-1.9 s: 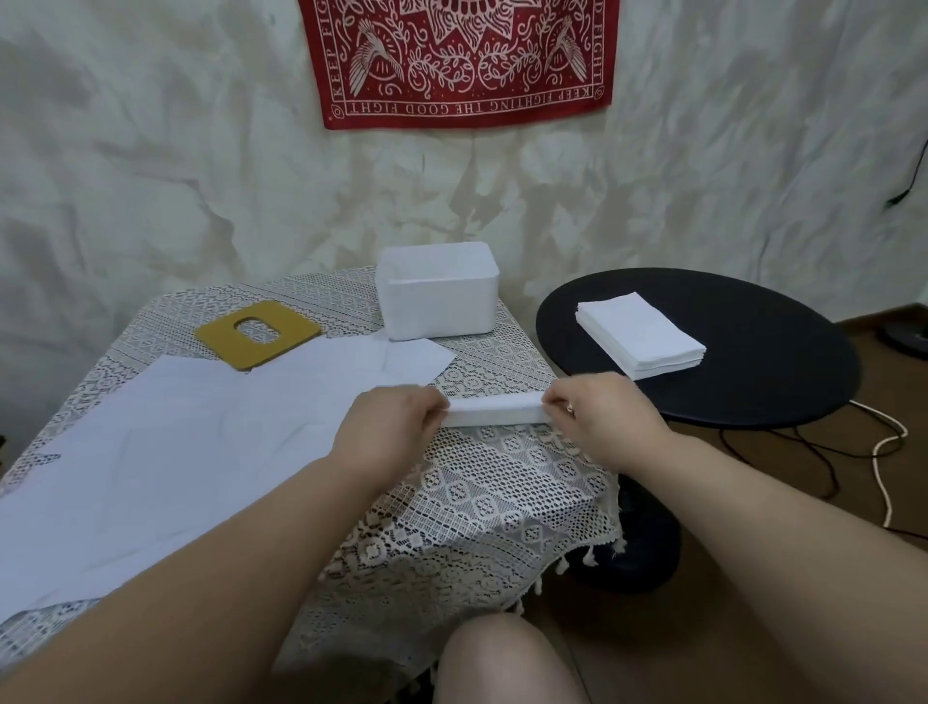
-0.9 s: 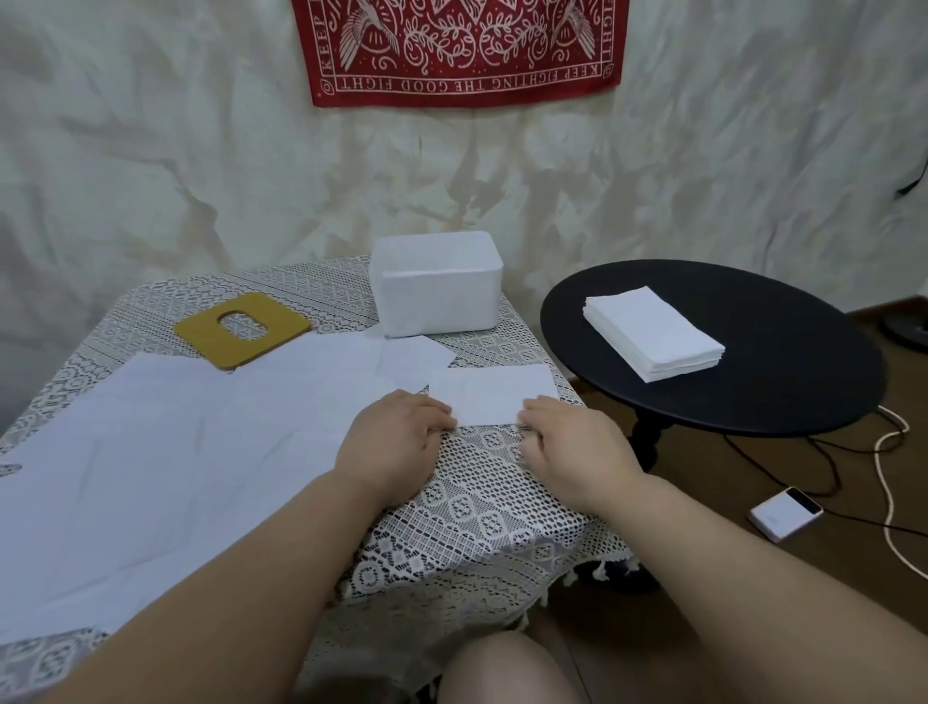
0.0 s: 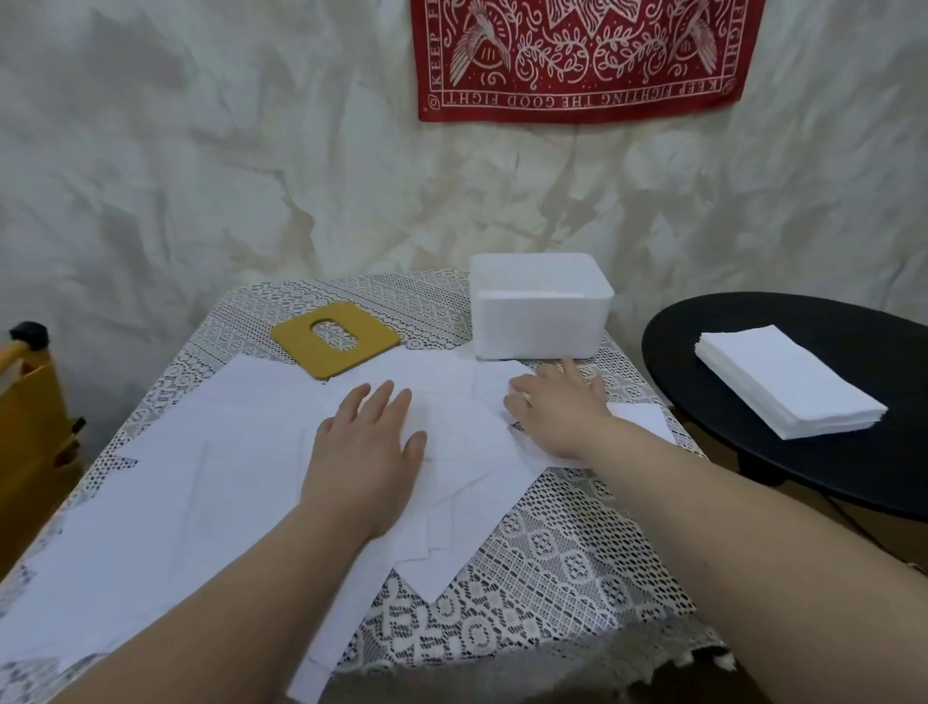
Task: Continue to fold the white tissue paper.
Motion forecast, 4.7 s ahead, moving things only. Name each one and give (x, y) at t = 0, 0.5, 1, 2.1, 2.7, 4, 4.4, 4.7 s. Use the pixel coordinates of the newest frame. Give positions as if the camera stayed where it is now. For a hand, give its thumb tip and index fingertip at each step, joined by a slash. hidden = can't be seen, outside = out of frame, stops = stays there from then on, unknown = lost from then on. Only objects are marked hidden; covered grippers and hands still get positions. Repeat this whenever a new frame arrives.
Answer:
white tissue sheet: (486, 395) (486, 395) (436, 422) (526, 415) (540, 450) (604, 437) stops
left hand: (416, 423)/(402, 379) (420, 425)/(408, 375) (407, 432)/(416, 373) (447, 443)/(394, 292) (451, 410)/(464, 401) (540, 456)/(539, 446) (544, 452)/(532, 429) (541, 450)/(532, 435)
right hand: (517, 395)/(520, 405) (515, 396)/(523, 411) (446, 425)/(425, 414) (596, 367)/(598, 375) (601, 420)/(592, 399) (671, 466)/(664, 468) (647, 463)/(668, 425) (651, 459)/(665, 434)

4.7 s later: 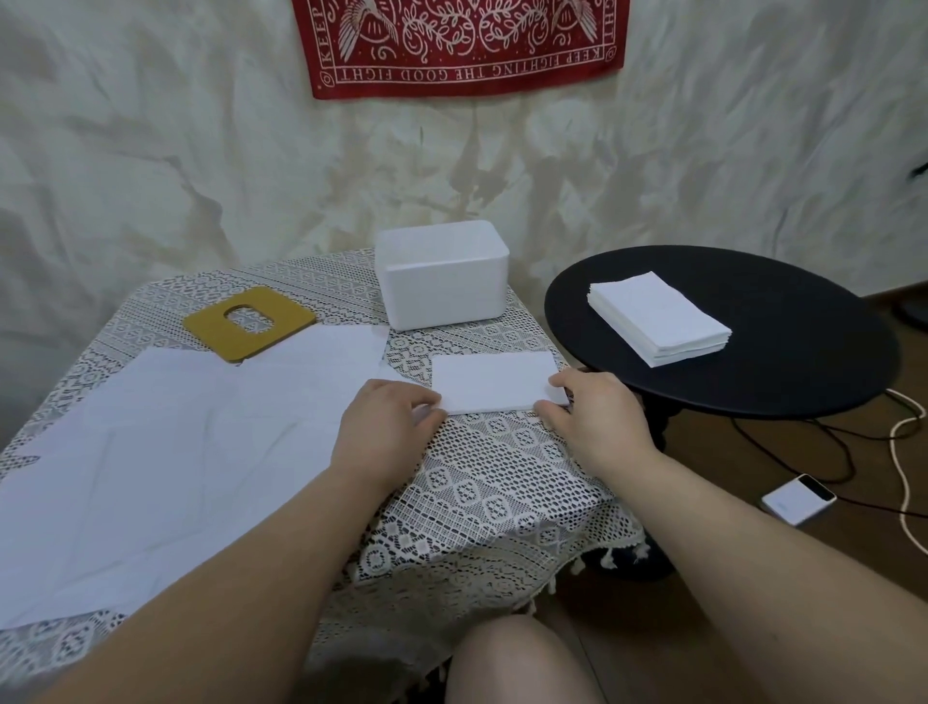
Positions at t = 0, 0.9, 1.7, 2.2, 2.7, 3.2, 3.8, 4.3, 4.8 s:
white tissue sheet: (338, 363) (338, 363) (320, 376) (314, 381) (290, 387) (322, 386) (372, 379) (433, 360) (487, 293)
left hand: (441, 401)/(436, 390) (395, 399)/(394, 358) (243, 357)/(247, 339) (245, 346)/(258, 330) (213, 342)/(226, 315) (243, 334)/(243, 335) (319, 314)/(326, 310) (368, 320)/(373, 325) (421, 321)/(428, 316)
right hand: (538, 396)/(553, 375) (472, 403)/(481, 379) (372, 364)/(378, 380) (360, 357)/(361, 343) (346, 362)/(340, 330) (390, 356)/(383, 338) (443, 379)/(436, 357) (506, 324)/(499, 332) (557, 307)/(547, 309)

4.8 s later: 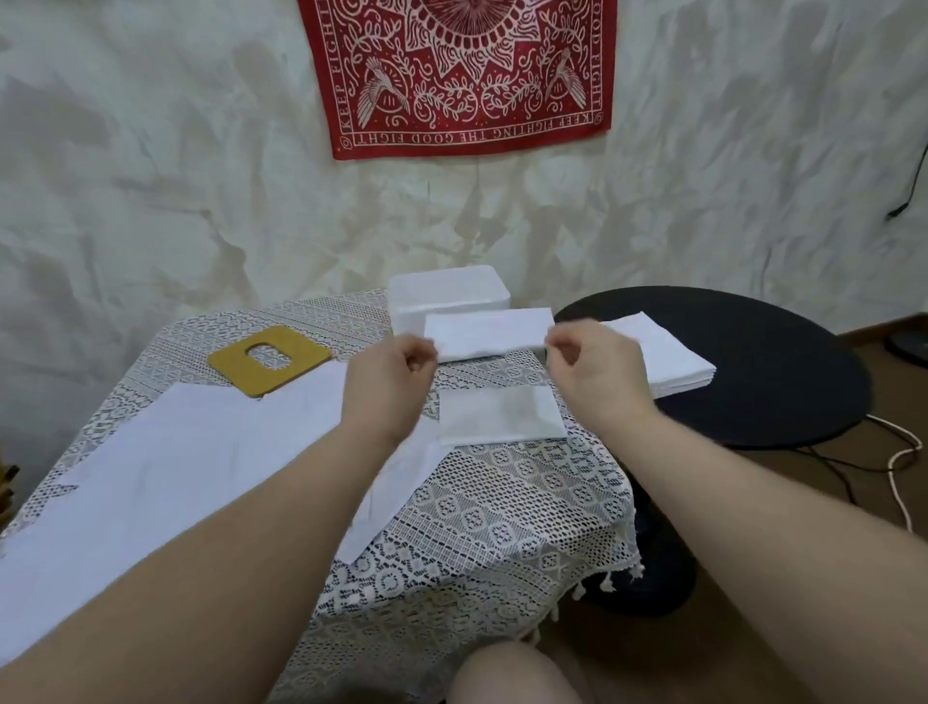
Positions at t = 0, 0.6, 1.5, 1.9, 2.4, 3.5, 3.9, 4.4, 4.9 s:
white tissue sheet: (490, 334) (498, 414) stops
left hand: (431, 360)/(438, 355) (453, 437)/(455, 430) (465, 435)/(441, 422) (460, 431)/(445, 408) (459, 434)/(469, 416) (282, 457)/(279, 429) (287, 458)/(286, 425) (305, 389)/(305, 358) (310, 394)/(296, 361)
right hand: (554, 347)/(545, 349) (555, 426)/(552, 420) (529, 432)/(552, 409) (530, 431)/(548, 417) (517, 440)/(512, 415) (357, 423)/(357, 391) (338, 424)/(336, 394) (347, 380)/(353, 357) (338, 380)/(355, 359)

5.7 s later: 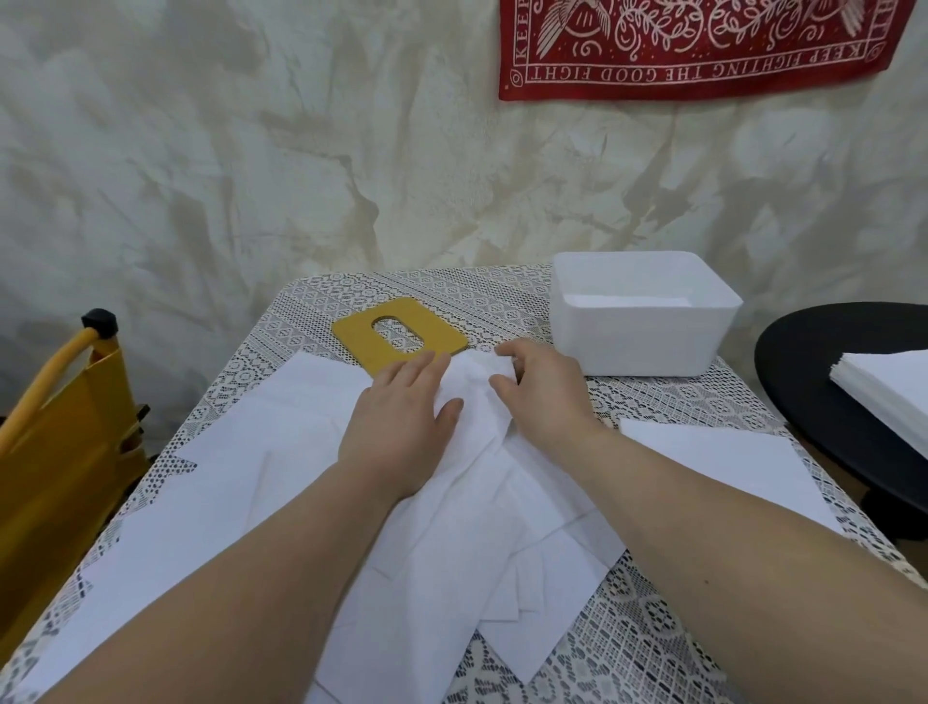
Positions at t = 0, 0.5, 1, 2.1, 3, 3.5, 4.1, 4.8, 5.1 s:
white tissue sheet: (471, 409) (537, 452) (638, 512) (608, 567) (622, 594) (641, 573) (747, 506) (732, 472) (727, 473)
left hand: (456, 394)/(443, 347) (522, 342)/(511, 275) (547, 431)/(538, 388) (540, 499)/(546, 483) (582, 495)/(558, 494) (570, 497)/(572, 506) (626, 433)/(636, 438) (646, 481)/(646, 478) (650, 489)/(644, 489)
right hand: (497, 371)/(495, 345) (555, 334)/(534, 319) (712, 413)/(705, 298) (672, 544)/(667, 521) (661, 551)/(681, 569) (693, 516)/(688, 535) (853, 457)/(842, 468) (827, 499)/(800, 487) (807, 520)/(794, 496)

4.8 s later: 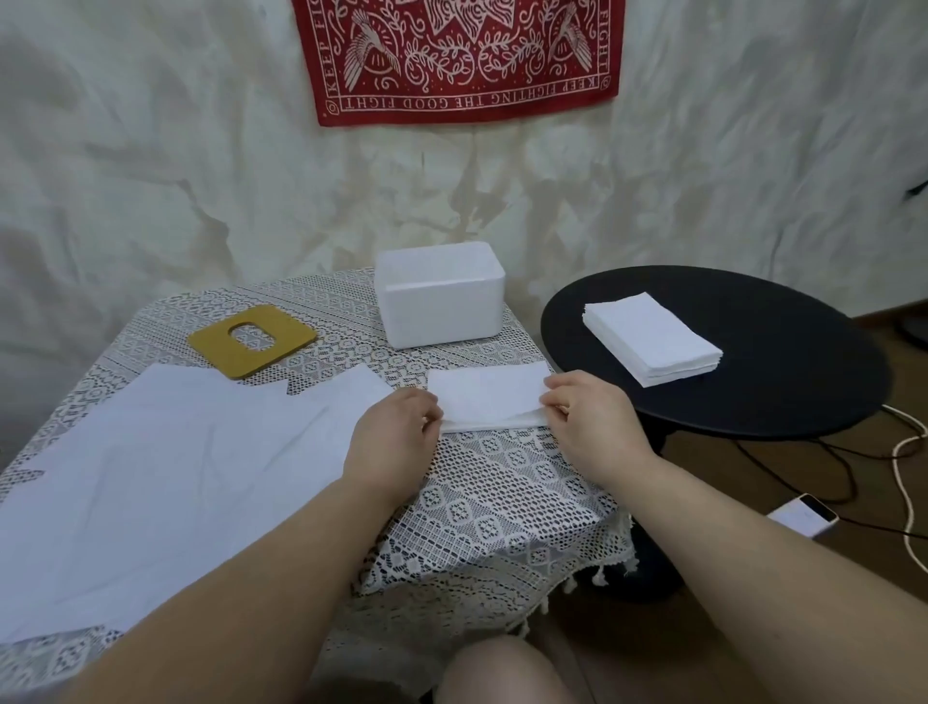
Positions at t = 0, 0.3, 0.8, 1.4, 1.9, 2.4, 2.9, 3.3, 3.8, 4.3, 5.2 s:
white tissue sheet: (490, 395) (487, 397) (487, 399) (487, 398) (486, 400) (485, 399) (485, 400) (483, 399) (481, 399) (478, 415) (478, 415)
white tissue sheet: (47, 673) (47, 673) (47, 673) (47, 673) (47, 673) (47, 673) (47, 673) (47, 673) (47, 673) (47, 673) (150, 527)
left hand: (434, 413)/(439, 412) (437, 418)/(437, 420) (455, 418)/(430, 394) (455, 419)/(429, 407) (458, 419)/(428, 418) (456, 417)/(427, 419) (456, 419)/(433, 417) (457, 421)/(434, 425) (455, 420)/(436, 433) (389, 416)/(382, 392) (274, 419)/(271, 445)
right hand: (546, 400)/(538, 398) (539, 418)/(538, 405) (519, 422)/(548, 382) (530, 422)/(548, 412) (560, 414)/(544, 396) (544, 414)/(539, 416) (537, 418)/(541, 425) (527, 409)/(526, 411) (524, 412)/(538, 437) (423, 423)/(419, 396) (319, 430)/(319, 389)

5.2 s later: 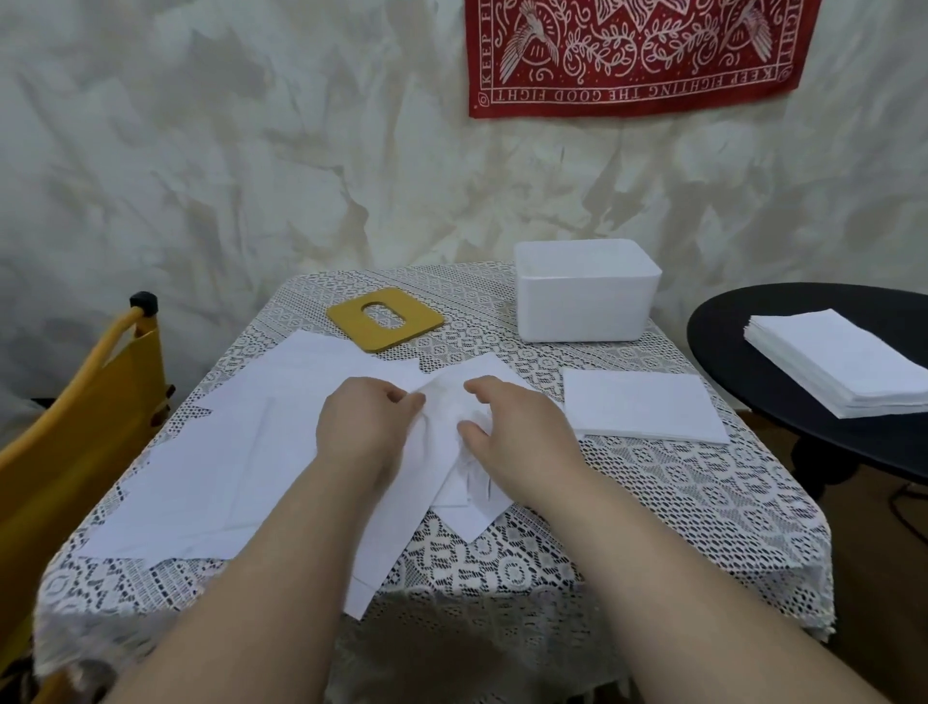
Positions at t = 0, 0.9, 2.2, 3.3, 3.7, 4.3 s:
white tissue sheet: (419, 457) (468, 374) (484, 410) (636, 394) (646, 397) (638, 396)
left hand: (413, 393)/(408, 418) (430, 344)/(446, 351) (468, 350)/(474, 353) (565, 373)/(561, 359) (573, 379)/(568, 367) (563, 386)/(562, 377)
right hand: (463, 409)/(463, 367) (502, 358)/(519, 341) (501, 360)/(494, 343) (701, 383)/(705, 367) (721, 391)/(722, 380) (720, 396)/(716, 383)

